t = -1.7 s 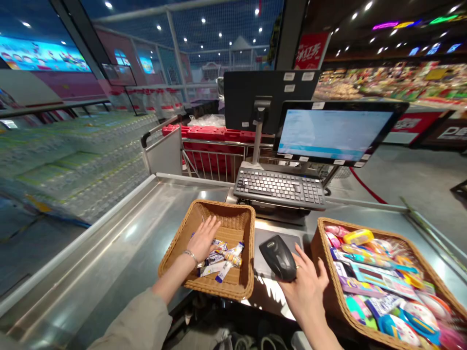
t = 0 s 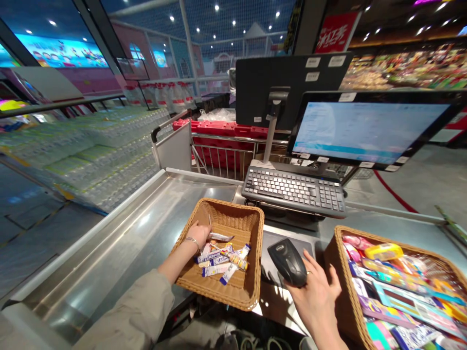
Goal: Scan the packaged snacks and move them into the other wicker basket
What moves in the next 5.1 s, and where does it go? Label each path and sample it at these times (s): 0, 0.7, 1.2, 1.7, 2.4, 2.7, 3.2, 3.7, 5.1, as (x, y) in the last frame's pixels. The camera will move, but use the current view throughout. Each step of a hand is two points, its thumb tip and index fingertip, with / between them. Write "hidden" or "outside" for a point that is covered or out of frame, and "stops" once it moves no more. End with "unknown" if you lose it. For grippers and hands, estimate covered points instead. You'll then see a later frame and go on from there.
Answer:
black handheld barcode scanner: (287, 262) (293, 264) (295, 264) (293, 264) (302, 265) (308, 269) (314, 273) (316, 277) (318, 276)
white and blue snack stick packet: (220, 237) (219, 239) (220, 241) (233, 228) (260, 221) (271, 221) (279, 224) (283, 224) (285, 221)
left hand: (210, 234)/(210, 234) (215, 250)/(214, 236) (211, 244)/(213, 236) (219, 230)/(224, 227) (248, 224)/(251, 217) (258, 224)/(261, 218) (266, 226)/(271, 220) (271, 228)/(276, 222) (275, 225)/(281, 220)
right hand: (288, 274)/(291, 271) (293, 275)/(295, 273) (295, 275)/(298, 271) (293, 275)/(297, 271) (305, 280)/(305, 271) (311, 283)/(311, 275) (319, 289)/(318, 281) (321, 295)/(321, 282) (325, 296)/(323, 281)

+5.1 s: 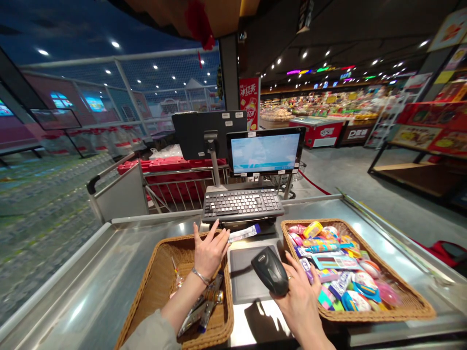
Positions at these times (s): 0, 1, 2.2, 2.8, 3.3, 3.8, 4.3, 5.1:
black handheld barcode scanner: (270, 270) (303, 275) (354, 288) (309, 268) (268, 269) (249, 276) (251, 278) (252, 273)
white and blue snack stick packet: (243, 233) (269, 233) (317, 237) (307, 236) stops
left hand: (230, 240)/(233, 233) (260, 237)/(263, 230) (316, 234)/(318, 219) (275, 236)/(276, 224) (238, 258)/(238, 244) (196, 273)/(202, 261) (189, 282)/(193, 278) (198, 288)/(196, 281)
right hand: (278, 285)/(274, 272) (307, 287)/(309, 278) (350, 297)/(360, 291) (308, 277)/(311, 269) (272, 282)/(271, 274) (250, 287)/(253, 285) (250, 289)/(253, 284) (253, 283)/(257, 281)

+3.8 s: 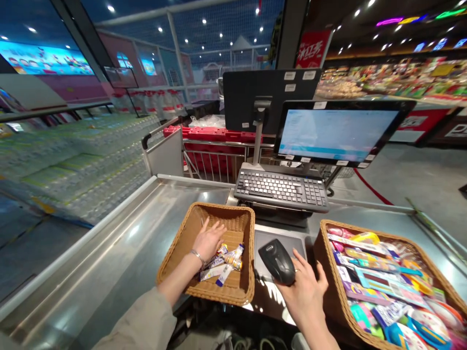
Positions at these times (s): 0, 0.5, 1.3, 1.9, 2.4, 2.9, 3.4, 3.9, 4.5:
black handheld barcode scanner: (277, 261) (278, 263) (280, 259) (282, 258) (283, 260) (285, 262) (287, 263) (291, 265) (290, 267)
round yellow lollipop: hidden (222, 248) (222, 248) (225, 245) (227, 227) (239, 226) (252, 228) (263, 229) (267, 229)
left hand: (222, 239)/(229, 230) (215, 243)/(217, 241) (220, 250)/(218, 243) (219, 246)/(216, 242) (216, 228)/(220, 232) (229, 228)/(228, 231) (242, 228)/(240, 230) (250, 227)/(249, 230) (257, 226)/(253, 230)
right hand: (277, 272)/(280, 270) (276, 273)/(280, 269) (280, 268)/(284, 267) (283, 269)/(286, 266) (282, 271)/(286, 269) (286, 273)/(288, 269) (292, 276)/(291, 269) (295, 276)/(294, 267) (296, 280)/(293, 268)

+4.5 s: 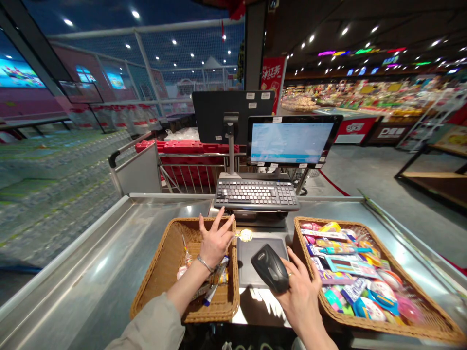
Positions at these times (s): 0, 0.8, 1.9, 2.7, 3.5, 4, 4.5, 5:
black handheld barcode scanner: (270, 268) (274, 273) (273, 269) (267, 259) (270, 264) (277, 270) (283, 278) (290, 272)
round yellow lollipop: (246, 235) (246, 235) (246, 230) (251, 221) (250, 221) (248, 213) (250, 212) (253, 212)
left hand: (236, 234)/(233, 238) (235, 232)/(234, 236) (233, 230)/(232, 234) (243, 234)/(243, 238) (243, 234)/(243, 239) (244, 226)/(244, 233) stops
right hand: (276, 279)/(272, 269) (281, 284)/(276, 269) (277, 280)/(275, 267) (272, 269)/(269, 257) (274, 274)/(273, 256) (277, 278)/(279, 256) (283, 284)/(281, 264) (291, 280)/(289, 260)

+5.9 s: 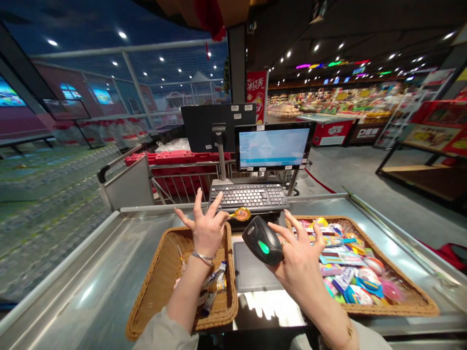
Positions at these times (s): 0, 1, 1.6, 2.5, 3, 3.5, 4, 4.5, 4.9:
black handheld barcode scanner: (263, 241) (315, 240) (371, 249) (411, 263) (361, 243) (297, 238) (263, 245) (255, 249) (254, 249)
round yellow lollipop: (242, 214) (268, 215) (305, 222) (356, 245) hidden hidden hidden hidden hidden
left hand: (228, 215)/(227, 220) (252, 210)/(252, 216) (293, 215)/(288, 218) (332, 236)/(336, 219) (304, 230)/(301, 214) (252, 232)/(250, 216) (216, 250)/(215, 235) (204, 267)/(206, 252) (185, 272)/(195, 262)
right hand: (271, 248)/(268, 244) (311, 252)/(315, 241) (358, 256)/(369, 249) (396, 265)/(402, 264) (351, 249)/(356, 243) (293, 249)/(296, 239) (264, 258)/(264, 251) (256, 261)/(257, 255) (255, 261)/(255, 255)

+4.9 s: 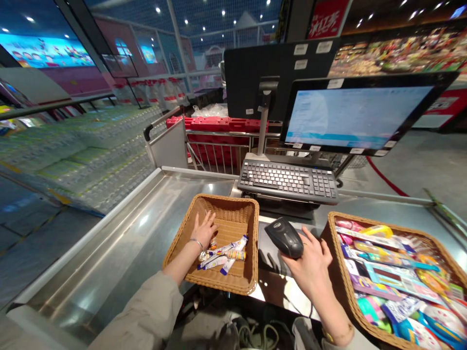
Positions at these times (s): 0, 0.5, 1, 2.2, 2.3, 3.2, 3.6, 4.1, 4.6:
black handheld barcode scanner: (285, 237) (291, 239) (293, 241) (296, 246) (296, 245) (303, 246) (308, 247) stops
small candy bottle with yellow cap: (212, 242) (212, 242) (212, 242) (238, 214) (243, 211) (276, 201) (279, 200) (282, 201) (282, 198)
left hand: (210, 234)/(219, 227) (210, 229)/(215, 232) (213, 236)/(215, 235) (234, 217)/(230, 220) (240, 215)/(236, 216) (273, 206)/(269, 209) (275, 206)/(271, 209) stops
right hand: (284, 250)/(285, 243) (289, 251)/(291, 242) (291, 253)/(294, 249) (297, 260)/(296, 252) (297, 260)/(297, 251) (306, 261)/(305, 248) (310, 262)/(308, 248) (315, 262)/(313, 251) (315, 263)/(314, 249)

